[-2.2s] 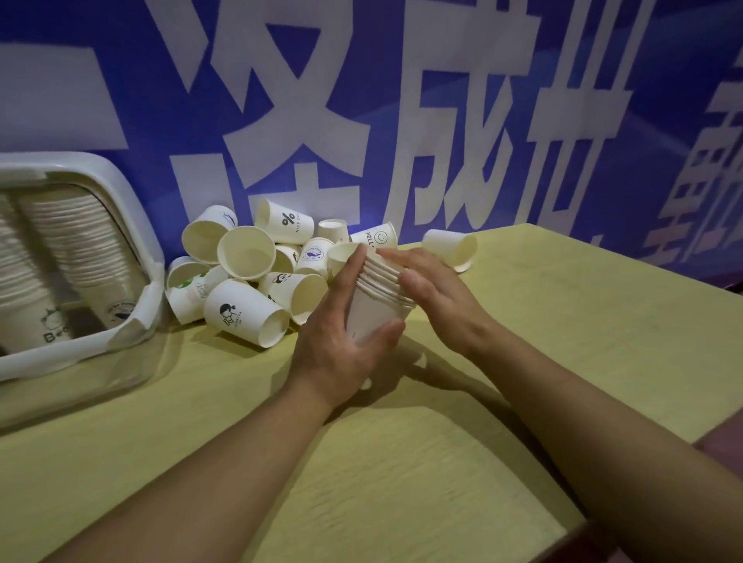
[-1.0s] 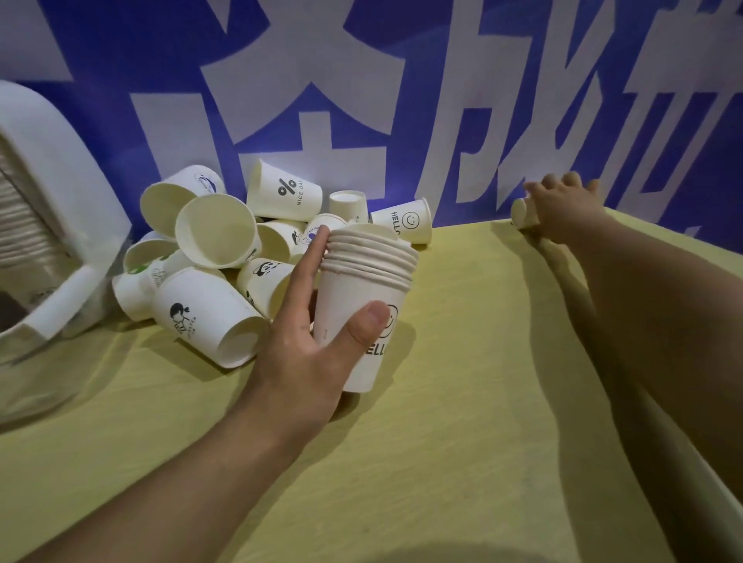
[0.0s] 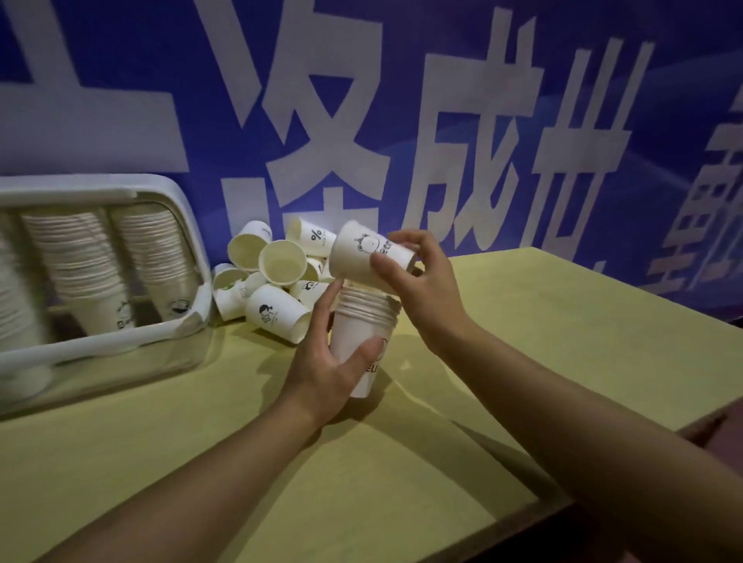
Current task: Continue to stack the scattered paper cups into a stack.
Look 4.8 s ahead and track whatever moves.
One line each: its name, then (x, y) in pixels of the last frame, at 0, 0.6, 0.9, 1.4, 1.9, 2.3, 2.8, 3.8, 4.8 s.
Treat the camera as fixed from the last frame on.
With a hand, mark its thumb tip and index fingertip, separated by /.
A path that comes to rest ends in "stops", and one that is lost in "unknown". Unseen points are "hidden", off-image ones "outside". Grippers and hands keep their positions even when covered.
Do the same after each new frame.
stack of paper cups with HELLO smiley: (362, 339) (198, 351) (187, 351) (210, 370) (214, 374) (207, 361) (213, 366) (230, 370) (201, 353)
paper cup with doodle and black lettering: (369, 255) (363, 286) (363, 286) (363, 286) (363, 286) (363, 286) (372, 283) (300, 274) hidden
paper cup with girl drawing: (279, 313) (279, 313) (278, 314) (292, 306) (243, 285) (224, 300) hidden hidden hidden
left hand: (383, 338)/(343, 273) (220, 355)/(179, 278) (208, 354)/(176, 281) (228, 384)/(208, 295) (238, 388)/(201, 287) (233, 373)/(175, 282) (243, 376)/(196, 287) (258, 388)/(212, 293) (231, 360)/(167, 281)
right hand: (374, 253)/(390, 238) (262, 282)/(251, 275) (282, 334)/(281, 299) (287, 333)/(289, 277) (259, 304)/(243, 296) (253, 309)/(247, 277) (358, 282)/(393, 253) (293, 271)/(326, 234) (311, 321)/(307, 273)

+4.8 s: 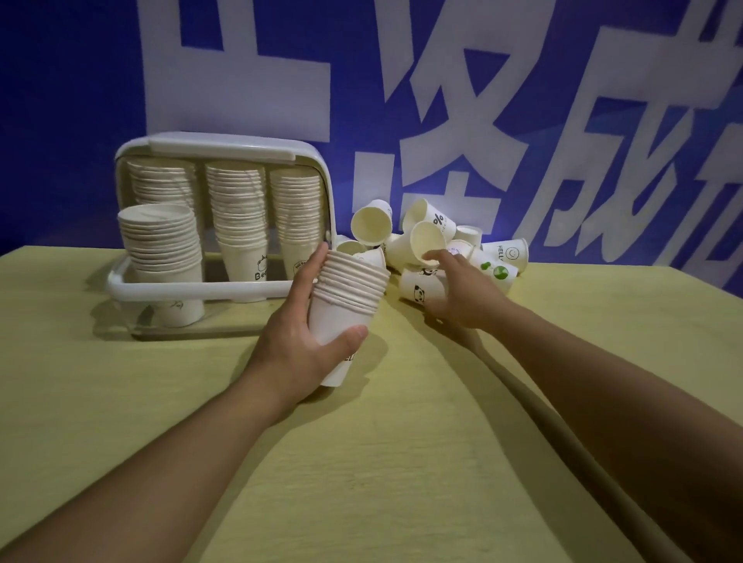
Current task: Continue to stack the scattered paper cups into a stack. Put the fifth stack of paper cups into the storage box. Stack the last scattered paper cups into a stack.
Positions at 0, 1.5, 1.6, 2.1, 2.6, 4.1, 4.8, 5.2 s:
stack of paper cups with HELLO smiley: (342, 316) (348, 334) (336, 328) (291, 272) (253, 230) (233, 266) stops
paper cup with small black print: (416, 245) (416, 245) (416, 245) (416, 245) (416, 245) (412, 282) (383, 321) (395, 314)
left hand: (365, 328)/(324, 241) (383, 340)/(349, 245) (368, 323)/(336, 247) (307, 241)/(245, 188) (274, 238)/(218, 190) (396, 327)/(400, 313) (412, 339)/(385, 262) (415, 314)/(397, 260)
right hand: (423, 306)/(425, 256) (368, 262)/(341, 262) (360, 240)/(328, 253) (329, 318)/(317, 315) (327, 324)/(312, 323) (400, 302)/(417, 276) (380, 283)/(378, 260) (480, 279)/(480, 245)

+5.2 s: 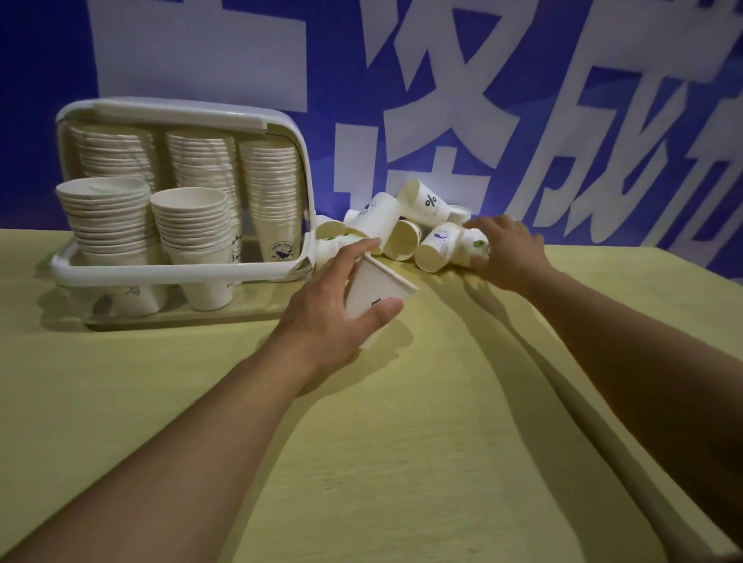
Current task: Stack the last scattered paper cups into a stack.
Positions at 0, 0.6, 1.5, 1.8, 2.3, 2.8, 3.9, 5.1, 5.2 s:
paper cup with small black print: (375, 298) (397, 308) (380, 308) (384, 306) (397, 318) (410, 336) (373, 299) (403, 333) (402, 331)
paper cup with green globe print: (472, 247) (480, 279) hidden hidden hidden hidden hidden hidden hidden
paper cup with blue round logo: (438, 247) (438, 247) (478, 277) (484, 278) (480, 248) (431, 238) hidden hidden hidden
paper cup with HELLO smiley: (498, 234) (498, 234) (498, 234) (498, 234) (498, 234) (498, 234) (489, 237) (440, 228) (418, 236)
left hand: (400, 299)/(379, 239) (418, 312)/(402, 246) (406, 298)/(382, 246) (405, 295)/(378, 244) (415, 311)/(396, 259) (431, 332)/(407, 241) (397, 282)/(354, 228) (415, 325)/(399, 250) (414, 317)/(388, 240)
right hand: (468, 261)/(468, 226) (471, 279)/(477, 245) (470, 274)/(457, 252) (503, 296)/(483, 249) (461, 270)/(483, 233) (449, 236)/(458, 248) (484, 261)/(483, 231) (437, 244)/(461, 213) (430, 245)/(444, 234)

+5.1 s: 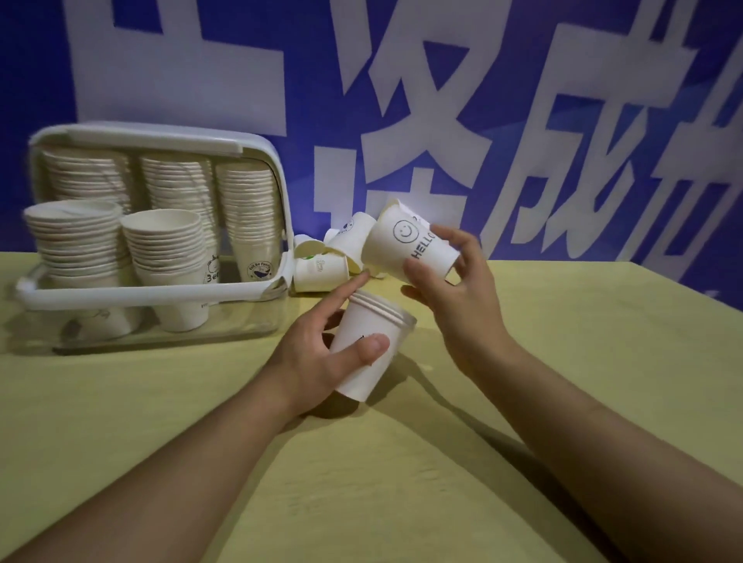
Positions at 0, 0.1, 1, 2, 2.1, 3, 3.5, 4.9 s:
paper cup with small black print: (368, 349) (367, 348) (298, 305) (347, 340) (345, 340) (326, 312) (329, 311) (338, 324)
paper cup with HELLO smiley: (409, 245) (387, 254) hidden hidden hidden hidden hidden hidden
left hand: (385, 341)/(370, 267) (384, 333)/(359, 258) (314, 287)/(273, 249) (372, 341)/(345, 262) (371, 340)/(341, 254) (345, 303)/(309, 239) (350, 304)/(315, 240) (361, 315)/(320, 246)
right hand: (407, 261)/(431, 231) (401, 262)/(415, 251) (361, 266)/(340, 225) (362, 248)/(373, 196) (357, 245)/(380, 181) (406, 245)/(402, 201) (396, 246)/(401, 201) (413, 272)/(419, 245)

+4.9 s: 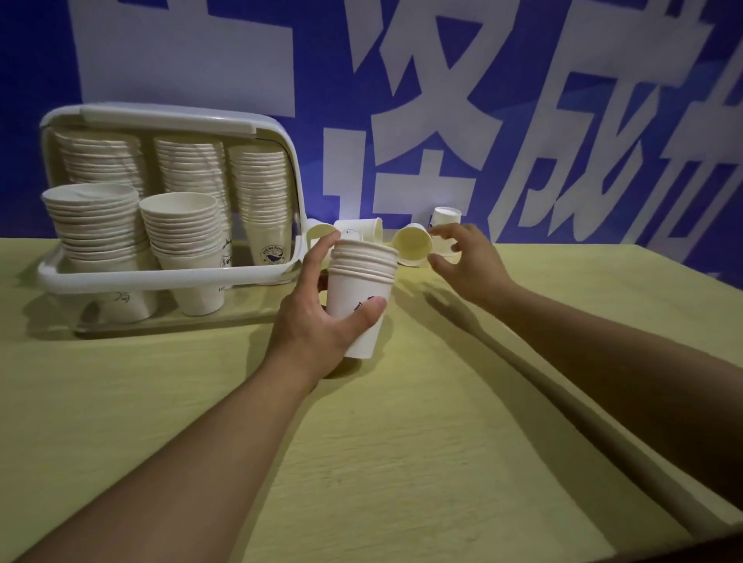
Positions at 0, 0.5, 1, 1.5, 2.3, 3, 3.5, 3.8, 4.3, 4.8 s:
paper cup with small black print: (359, 306) (356, 299) (355, 303) (353, 303) (356, 309) (313, 281) (315, 286) (327, 291) (368, 327) (312, 281)
paper cup with blue bird logo: (445, 226) (439, 226) (453, 278) (424, 305) hidden hidden hidden hidden hidden hidden
paper cup with black drawing: (411, 244) (411, 244) (411, 244) (411, 244) (411, 244) (403, 244) (412, 249) (410, 254) (380, 222) hidden
left hand: (382, 297)/(339, 229) (378, 292)/(336, 227) (375, 290)/(334, 226) (371, 289)/(329, 225) (383, 301)/(330, 213) (331, 271)/(279, 198) (334, 277)/(281, 201) (345, 284)/(299, 203) (388, 321)/(354, 230) (336, 273)/(268, 189)
right hand: (426, 255)/(432, 228) (443, 230)/(450, 211) (455, 262)/(481, 236) (408, 305)/(392, 252) (402, 262)/(381, 240) (388, 232)/(399, 225) (402, 245)/(428, 204) (399, 237)/(419, 200) (401, 230)/(417, 224) (369, 266)/(371, 224)

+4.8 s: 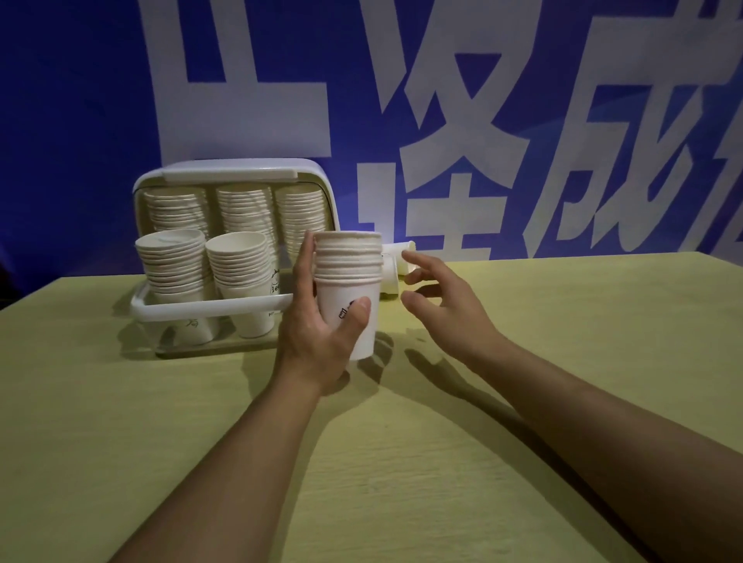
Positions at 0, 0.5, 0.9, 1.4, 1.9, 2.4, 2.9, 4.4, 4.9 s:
paper cup with small black print: (347, 305) (318, 295) (332, 299) (380, 324) (407, 347) (367, 328) (285, 328) (321, 334) (311, 326)
paper cup with green globe print: (389, 276) (370, 278) (413, 292) (462, 275) (425, 244) hidden hidden hidden hidden
left hand: (368, 298)/(309, 229) (339, 286)/(273, 225) (352, 289)/(289, 226) (396, 323)/(355, 241) (423, 347)/(397, 255) (395, 323)/(346, 225) (313, 319)/(267, 246) (350, 345)/(306, 250) (336, 333)/(290, 244)
right hand: (400, 289)/(401, 250) (368, 296)/(359, 261) (409, 306)/(405, 268) (441, 277)/(474, 221) (448, 245)/(450, 229) (410, 275)/(400, 246) (358, 285)/(351, 246) (371, 227)/(343, 234) (381, 277)/(391, 251)

